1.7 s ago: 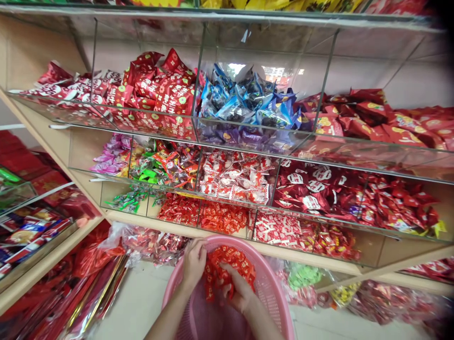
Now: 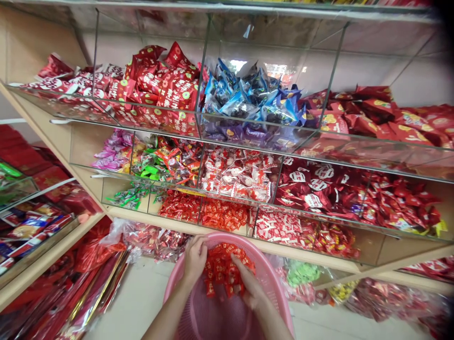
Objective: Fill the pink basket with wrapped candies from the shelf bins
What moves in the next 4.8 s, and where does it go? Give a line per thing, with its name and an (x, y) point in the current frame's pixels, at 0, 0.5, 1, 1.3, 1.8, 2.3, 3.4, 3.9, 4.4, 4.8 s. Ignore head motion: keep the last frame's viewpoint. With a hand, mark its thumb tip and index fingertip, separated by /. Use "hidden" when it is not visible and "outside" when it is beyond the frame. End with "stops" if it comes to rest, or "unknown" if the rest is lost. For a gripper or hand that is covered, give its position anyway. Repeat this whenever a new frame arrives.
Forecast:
handful of red wrapped candies: (238, 277) (233, 285) (229, 282) (228, 280) (230, 282) (232, 289) hidden hidden hidden hidden
right hand: (232, 254)/(230, 262) (227, 266)/(230, 270) (222, 260)/(224, 266) (225, 257)/(225, 263) (226, 262)/(226, 264) (225, 274)/(228, 272) (212, 248)/(205, 248) unknown

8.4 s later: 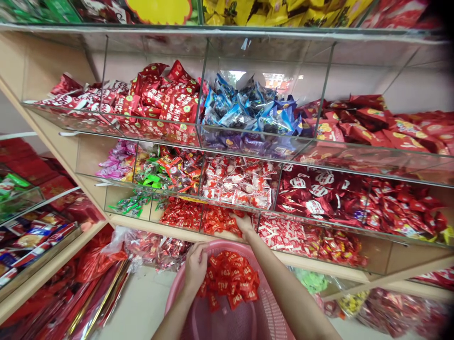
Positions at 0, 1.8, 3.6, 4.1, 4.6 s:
handful of red wrapped candies: (232, 225) (226, 287) (222, 298) hidden hidden
right hand: (232, 211)/(234, 211) (217, 270)/(216, 274) (213, 278)/(211, 289) unknown

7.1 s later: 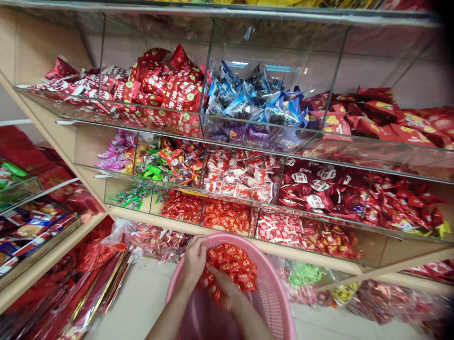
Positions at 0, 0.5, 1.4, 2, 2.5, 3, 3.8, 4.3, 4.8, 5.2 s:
handful of red wrapped candies: (214, 285) (213, 285) (227, 255) hidden hidden hidden hidden hidden hidden hidden
right hand: (206, 263)/(206, 270) (204, 265)/(206, 269) (229, 236)/(230, 239) (234, 237)/(230, 238) (216, 317)/(219, 307) (220, 312)/(210, 295) (232, 250)/(228, 248) (231, 274)/(226, 272) (222, 277)/(216, 267) (219, 273)/(214, 271)

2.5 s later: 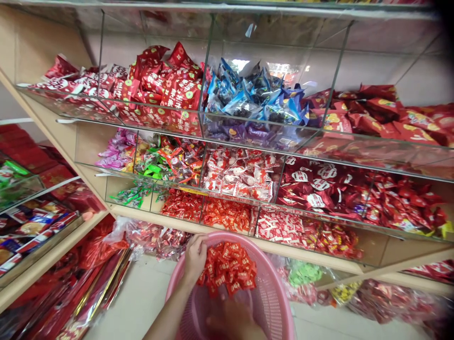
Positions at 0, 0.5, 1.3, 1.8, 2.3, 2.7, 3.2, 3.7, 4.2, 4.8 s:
pink plastic basket: (230, 295) (228, 288) (228, 288) (229, 292) (229, 293) (228, 288) (227, 285) (223, 274) stops
right hand: (216, 314)/(218, 304) (220, 309)/(210, 293) (232, 248)/(227, 246) (231, 272)/(226, 270) (222, 275)/(216, 265) (219, 271)/(214, 269) (223, 237)/(219, 235) (216, 225)/(210, 213) (232, 221)/(224, 216) unknown

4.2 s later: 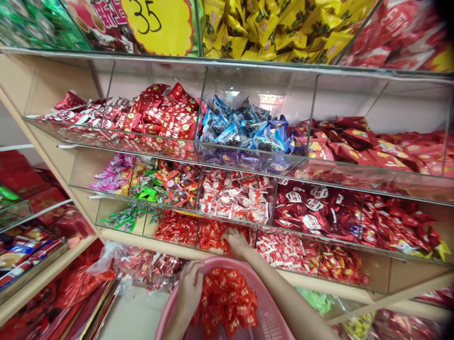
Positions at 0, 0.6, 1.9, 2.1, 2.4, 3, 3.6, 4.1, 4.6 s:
pink plastic basket: (223, 310) (221, 307) (221, 317) (220, 317) (221, 317) (221, 320) (221, 322) (222, 322) (224, 329)
small bunch of red wrapped candies: hidden hidden hidden hidden hidden hidden (238, 237) (235, 245) (233, 268)

